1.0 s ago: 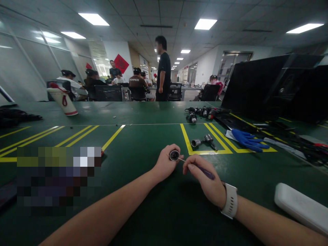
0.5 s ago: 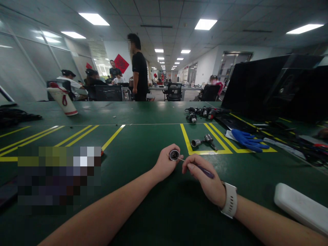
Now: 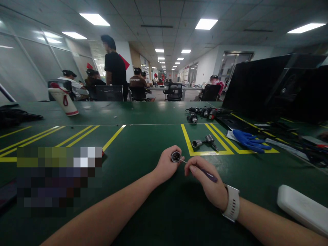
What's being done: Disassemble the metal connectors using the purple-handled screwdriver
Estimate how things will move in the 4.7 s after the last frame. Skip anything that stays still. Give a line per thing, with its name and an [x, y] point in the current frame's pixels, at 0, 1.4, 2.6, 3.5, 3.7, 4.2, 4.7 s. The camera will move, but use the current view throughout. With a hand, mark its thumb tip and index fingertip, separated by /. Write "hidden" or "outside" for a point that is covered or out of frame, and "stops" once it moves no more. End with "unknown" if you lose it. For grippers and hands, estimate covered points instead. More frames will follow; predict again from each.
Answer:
purple-handled screwdriver: [201, 170] [201, 169] [202, 170] [201, 169] [201, 169] [202, 163] [201, 163]
right hand: [191, 167]/[188, 173] [190, 165]/[186, 171] [190, 166]/[187, 172] [190, 164]/[187, 172] [190, 165]/[187, 173] [192, 160]/[188, 166] [192, 161]/[189, 167]

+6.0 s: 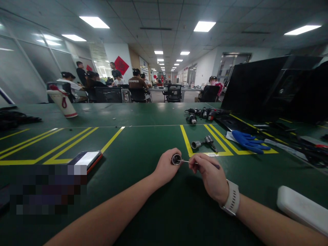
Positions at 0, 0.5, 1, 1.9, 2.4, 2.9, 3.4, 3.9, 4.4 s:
purple-handled screwdriver: [202, 163] [202, 163] [202, 170] [203, 166] [204, 167] [202, 170] [199, 170] [202, 170] [203, 166]
right hand: [195, 157]/[190, 164] [196, 156]/[191, 164] [194, 162]/[189, 171] [195, 158]/[191, 169] [196, 159]/[191, 169] [194, 161]/[190, 172] [190, 163]/[187, 172] [193, 162]/[191, 173] [196, 158]/[192, 167]

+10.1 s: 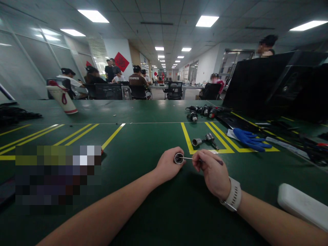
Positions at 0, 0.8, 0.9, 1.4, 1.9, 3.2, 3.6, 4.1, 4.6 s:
purple-handled screwdriver: [204, 161] [203, 160] [203, 160] [202, 160] [203, 159] [233, 132] [227, 135] [215, 142] [213, 148]
round metal connector: [179, 159] [178, 157] [178, 157] [177, 156] [170, 147] [229, 134] [223, 139] stops
round metal connector: [210, 137] [210, 137] [210, 137] [210, 137] [210, 137] [210, 137] [210, 137] [211, 138] [197, 136]
left hand: [185, 162]/[184, 160] [185, 161]/[183, 159] [185, 161]/[183, 159] [186, 160]/[183, 158] [182, 149]/[177, 148] [188, 160]/[190, 149] [187, 160]/[190, 152] [188, 162]/[191, 154] [191, 157]/[187, 144]
right hand: [198, 152]/[195, 160] [197, 152]/[193, 161] [197, 152]/[193, 160] [197, 152]/[193, 159] [196, 155]/[191, 159] [222, 134]/[227, 131] [219, 140]/[220, 137] [216, 143]/[213, 143] [203, 145]/[206, 147]

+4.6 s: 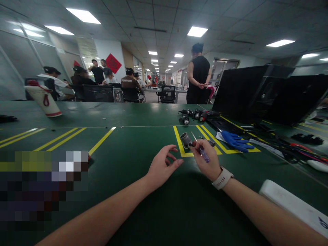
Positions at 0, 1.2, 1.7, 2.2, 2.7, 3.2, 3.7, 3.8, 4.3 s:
purple-handled screwdriver: [202, 151] [193, 175] [194, 163] [193, 166] [192, 162] [192, 163] [191, 170] stops
round metal connector: [186, 141] [173, 158] [171, 160] [169, 160] stops
left hand: [182, 160]/[178, 147] [171, 161]/[177, 155] [177, 163]/[176, 161] [174, 163]/[173, 163] stops
right hand: [193, 149]/[196, 150] [182, 168]/[186, 179] [187, 155]/[188, 168] [183, 160]/[181, 164] [185, 160]/[183, 164] [184, 160]/[182, 163] [182, 166]/[179, 171] stops

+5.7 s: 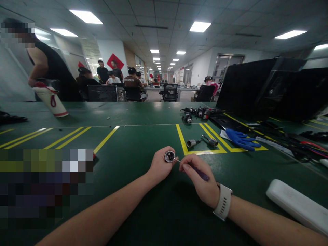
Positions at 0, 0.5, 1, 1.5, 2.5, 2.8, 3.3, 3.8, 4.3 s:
purple-handled screwdriver: [195, 170] [195, 170] [195, 167] [197, 161] stops
round metal connector: [170, 156] [170, 158] [170, 158] [172, 160] [174, 162] [174, 162] [173, 160] stops
left hand: [177, 160]/[175, 159] [175, 160]/[174, 160] [175, 161]/[175, 161] [177, 162]/[177, 163] [178, 166]/[179, 165] [178, 165]/[179, 165] [178, 163]/[177, 163] [178, 163]/[178, 163] [177, 162]/[176, 161]
right hand: [184, 165]/[181, 170] [185, 163]/[181, 169] [186, 162]/[183, 167] [190, 159]/[189, 162] stops

